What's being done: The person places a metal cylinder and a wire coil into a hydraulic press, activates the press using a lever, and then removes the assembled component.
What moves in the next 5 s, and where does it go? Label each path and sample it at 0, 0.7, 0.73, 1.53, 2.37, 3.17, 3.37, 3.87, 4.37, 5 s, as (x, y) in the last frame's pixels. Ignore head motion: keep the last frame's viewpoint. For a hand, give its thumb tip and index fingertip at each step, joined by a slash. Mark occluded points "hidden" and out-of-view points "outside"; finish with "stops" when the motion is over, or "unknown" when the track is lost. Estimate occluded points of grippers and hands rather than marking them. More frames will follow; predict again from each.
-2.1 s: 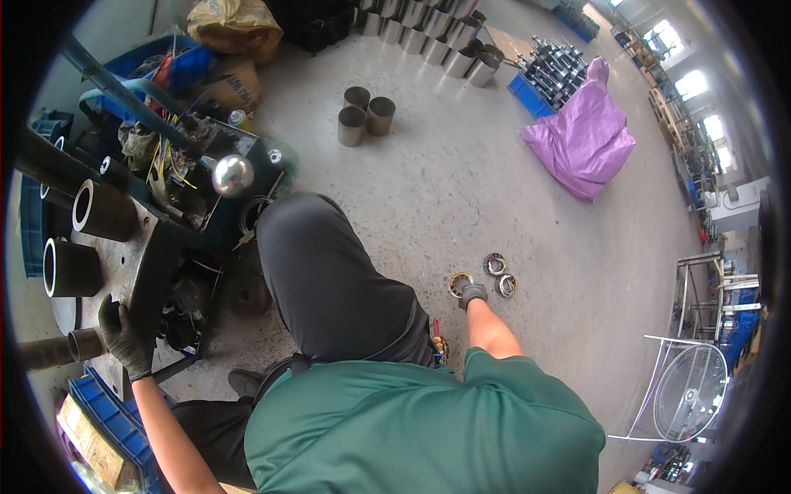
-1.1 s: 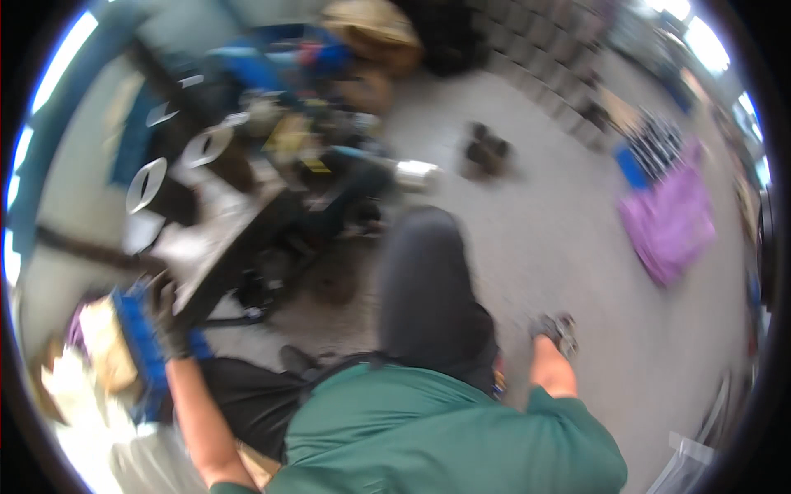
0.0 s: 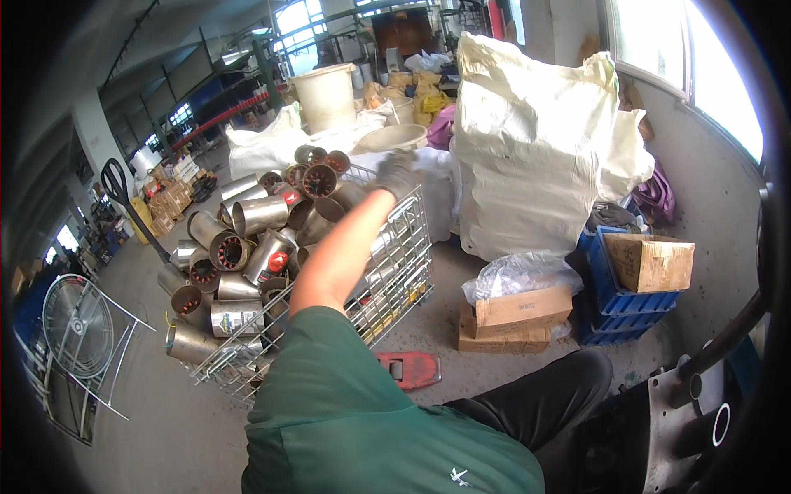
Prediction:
steel cylinder motor housing with wire windings: (287, 198) (287, 198) (287, 198) (310, 196) (580, 163) outside outside outside outside outside
left hand: (436, 176)/(428, 165) (271, 173)/(258, 172) (276, 174)/(261, 173) (318, 179)/(311, 177) (567, 144)/(574, 137) outside/(649, 493) outside/(656, 489) outside outside outside/(669, 482)

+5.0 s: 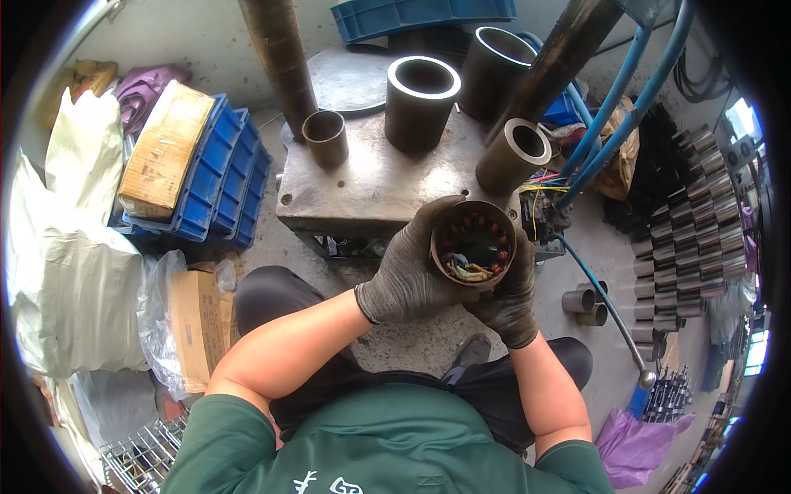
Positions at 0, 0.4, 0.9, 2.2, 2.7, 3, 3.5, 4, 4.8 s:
steel cylinder motor housing with wire windings: (472, 246) (465, 223) (480, 121) (450, 33) (498, 239) (482, 249) (487, 240) (480, 245) (464, 250)
left hand: (483, 291)/(466, 201) (472, 251)/(443, 180) (438, 184)/(421, 152) (472, 196)/(459, 169) (457, 262)/(462, 214) (476, 275)/(475, 241) (461, 255)/(459, 247) (455, 245)/(457, 236) (438, 229)/(444, 211)
right hand: (457, 291)/(515, 233) (504, 261)/(506, 218) (514, 140)/(535, 104) (457, 22)/outside (547, 238)/(506, 207) (532, 255)/(492, 226) (535, 255)/(497, 233) (530, 256)/(492, 235) (517, 254)/(476, 234)

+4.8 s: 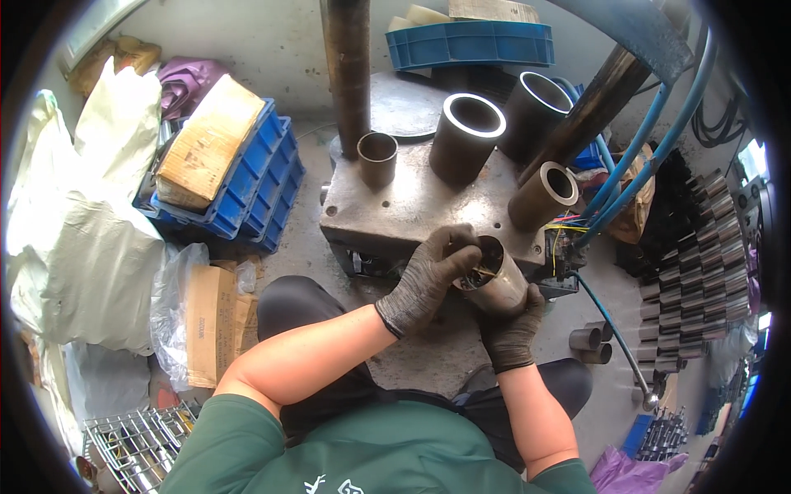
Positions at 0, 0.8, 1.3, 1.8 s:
steel cylinder motor housing with wire windings: (492, 277) (468, 300) (460, 110) (475, 83)
left hand: (475, 254)/(478, 239) (436, 312)/(462, 263) (477, 123)/(455, 85) (497, 110)/(466, 61)
right hand: (538, 285)/(500, 264) (477, 305)/(493, 273) (611, 357)/(639, 338) (661, 345)/(675, 335)

